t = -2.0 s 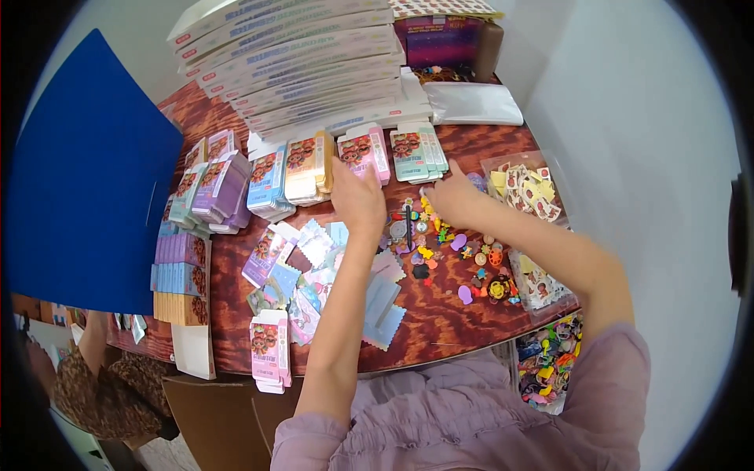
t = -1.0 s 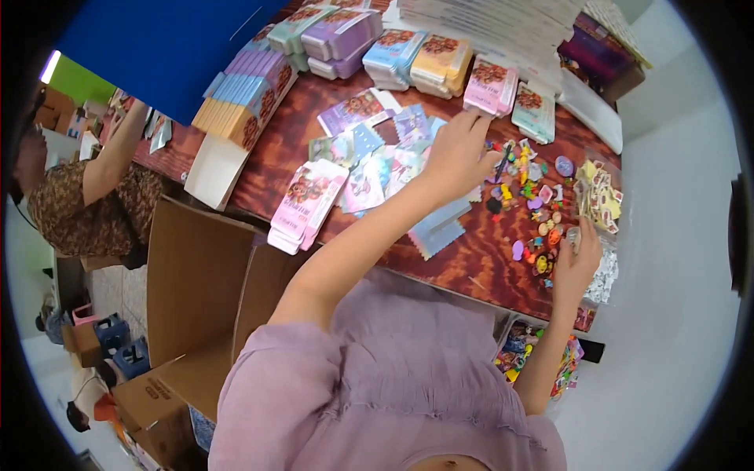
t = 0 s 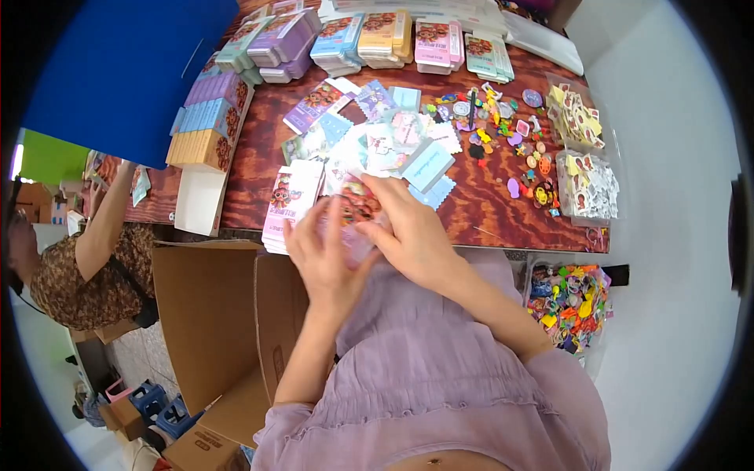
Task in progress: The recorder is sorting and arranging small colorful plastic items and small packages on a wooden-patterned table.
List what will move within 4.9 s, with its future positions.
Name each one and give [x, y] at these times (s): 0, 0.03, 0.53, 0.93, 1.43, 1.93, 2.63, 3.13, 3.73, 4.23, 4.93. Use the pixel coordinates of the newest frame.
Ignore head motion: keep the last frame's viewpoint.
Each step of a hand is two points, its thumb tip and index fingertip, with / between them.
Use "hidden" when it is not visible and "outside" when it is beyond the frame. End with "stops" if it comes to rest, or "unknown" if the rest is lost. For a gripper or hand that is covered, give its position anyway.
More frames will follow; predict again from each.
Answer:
pink printed carton: [357, 218] [358, 219] [396, 250] [411, 249] [421, 251] [424, 271] [409, 285] [356, 213] [351, 214] [356, 213] [374, 219]
blue scalloped card: [426, 165] [426, 165] [426, 165] [426, 165] [426, 165] [426, 165] [426, 165] [418, 165] [431, 150] [437, 146] [424, 189]
left hand: [367, 244]/[321, 196] [381, 250]/[343, 200] [417, 285]/[425, 239] [406, 244]/[424, 224] [410, 245]/[401, 212] [417, 267]/[404, 216] [400, 265]/[407, 232] [383, 232]/[344, 190] [371, 234]/[342, 190] [375, 235]/[346, 190] [389, 235]/[372, 187]
right hand: [370, 232]/[362, 189] [366, 226]/[361, 183] [406, 259]/[411, 248] [437, 240]/[421, 213] [450, 231]/[444, 225] [448, 249]/[445, 244] [434, 258]/[429, 252] [414, 181]/[430, 142] [417, 195]/[420, 164] [423, 185]/[413, 150] [440, 183]/[444, 174]

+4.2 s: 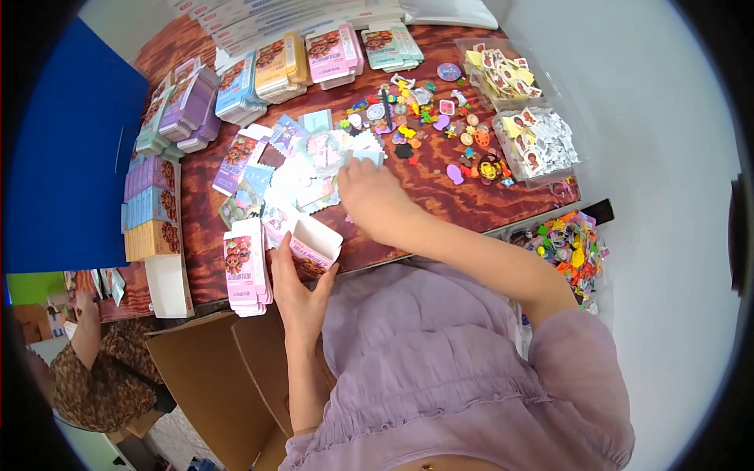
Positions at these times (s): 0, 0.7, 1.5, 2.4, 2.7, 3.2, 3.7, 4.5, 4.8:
pink printed carton: [313, 247] [332, 247] [353, 219] [375, 199] [374, 198] [405, 187] [380, 188] [360, 198] [359, 206]
blue scalloped card: [365, 158] [355, 214] hidden hidden hidden hidden hidden hidden hidden
small yellow plastic trinket: hidden hidden hidden hidden [424, 105] [425, 169] [395, 172] hidden hidden
left hand: [332, 268]/[289, 234] [345, 265]/[312, 224] [350, 246]/[322, 203] [379, 226]/[350, 185] [378, 225]/[349, 185] [397, 213]/[375, 169] [379, 215]/[353, 170] [367, 228]/[336, 187] [368, 236]/[342, 190]
right hand: [366, 200]/[344, 170] [373, 200]/[374, 190] [385, 101]/[390, 88] [415, 99]/[418, 95] [428, 106]/[429, 102] [432, 172]/[433, 168] [400, 176]/[414, 170] [404, 92]/[396, 89] [411, 46]/[411, 42]

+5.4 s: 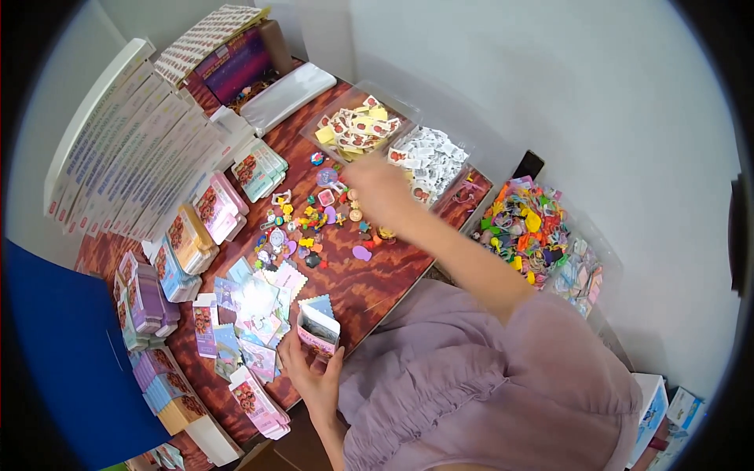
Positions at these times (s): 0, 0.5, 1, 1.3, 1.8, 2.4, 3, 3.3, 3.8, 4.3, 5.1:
pink printed carton: [317, 331] [333, 337] [328, 338] [321, 333] [313, 332] [324, 314] [328, 331] [320, 323] [343, 340] [358, 341] [366, 348]
yellow-backed sticker: hidden [411, 163] [422, 157] [433, 153] [441, 151] [428, 164] [331, 327] hidden hidden hidden hidden
left hand: [342, 352]/[299, 327] [359, 357]/[314, 332] [352, 357]/[309, 334] [344, 356]/[302, 330] [337, 352]/[292, 330] [344, 338]/[301, 315] [349, 336]/[305, 325] [353, 331]/[300, 327] [343, 351]/[309, 326] [355, 352]/[317, 327] [364, 359]/[324, 326]
right hand: [357, 190]/[351, 182] [419, 162]/[418, 161] [424, 156]/[423, 150] [423, 157]/[424, 154] [436, 153]/[431, 148] [422, 166]/[423, 168] [326, 318]/[313, 307] [340, 331]/[324, 322] [349, 315]/[338, 312] [341, 322]/[343, 317] [361, 322]/[354, 322]

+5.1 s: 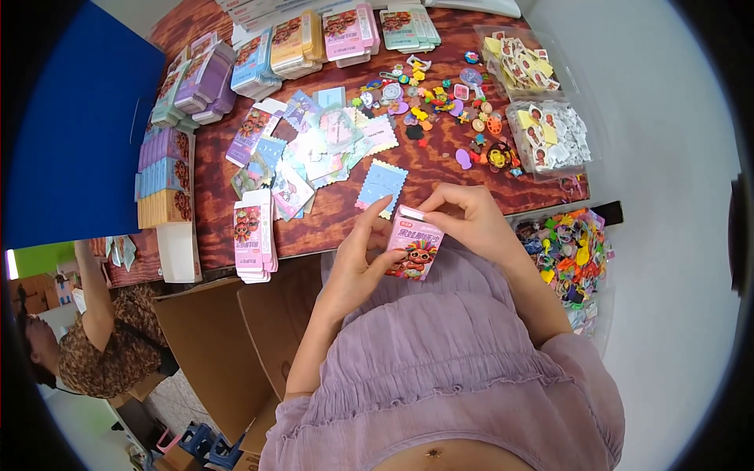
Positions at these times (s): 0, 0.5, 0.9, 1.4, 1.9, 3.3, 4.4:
pink printed carton: [413, 245] [413, 252] [407, 239] [397, 222] [393, 225] [393, 225] [215, 222]
left hand: [402, 255]/[388, 198] [398, 257]/[402, 212] [391, 246]/[389, 196] [404, 249]/[372, 190] [403, 244]/[371, 190] [409, 244]/[370, 192] [227, 214]/[201, 198]
right hand: [429, 218]/[422, 214] [437, 232]/[425, 222] [433, 219]/[423, 207] [418, 217]/[413, 200] [414, 215]/[414, 206] [408, 226]/[404, 210] [402, 231]/[394, 225]

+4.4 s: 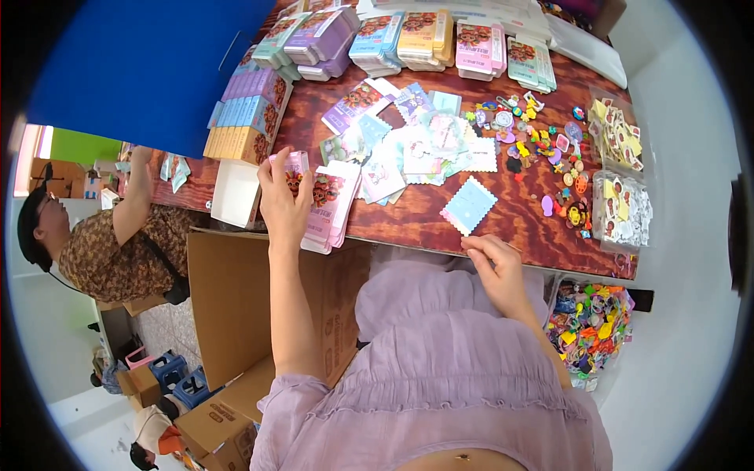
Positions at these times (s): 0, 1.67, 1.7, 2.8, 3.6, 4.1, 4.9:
pink printed carton: [293, 177] [412, 229] [412, 229] [292, 174] stops
pink printed carton: [326, 204] [326, 204] [326, 204] [326, 204] [412, 211] [444, 246] [423, 250]
left hand: [308, 173]/[287, 148] [424, 247]/[414, 202] [423, 246]/[412, 201] [372, 125]/[357, 108] [416, 235]/[382, 181] [445, 284]/[454, 251] [429, 271]/[442, 237]
right hand: [474, 251]/[467, 243] [444, 235]/[433, 220] [443, 235]/[432, 219] [368, 246]/[368, 228] [429, 225]/[430, 204] [452, 258]/[461, 235] [523, 250]/[527, 247]

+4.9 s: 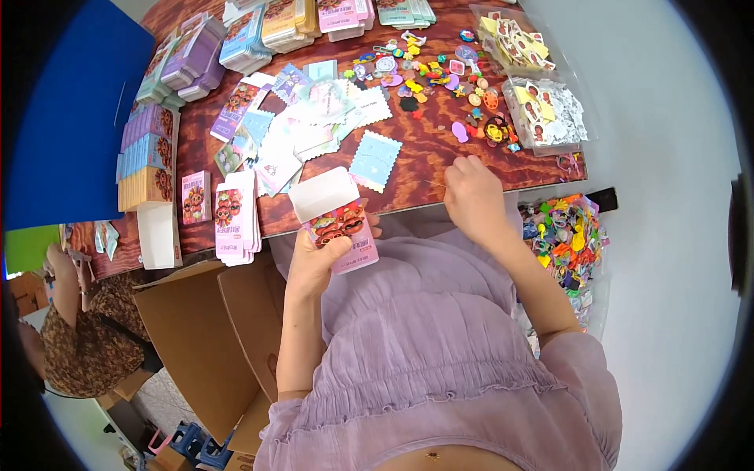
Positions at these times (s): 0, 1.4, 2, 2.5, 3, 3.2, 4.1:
pink printed carton: [338, 224] [391, 249] [405, 248] [402, 258] [395, 262] [402, 265] [376, 225]
left hand: [348, 241]/[355, 204] [374, 264]/[402, 228] [383, 249]/[376, 215] [383, 255]/[371, 210] [380, 261]/[384, 215] [390, 265]/[392, 219] [378, 235]/[350, 173]
right hand: [451, 188]/[455, 183] [403, 254]/[401, 220] [422, 221]/[416, 205] [415, 225]/[416, 222] [417, 243]/[409, 229] [411, 243]/[407, 234] [402, 190]/[397, 183]

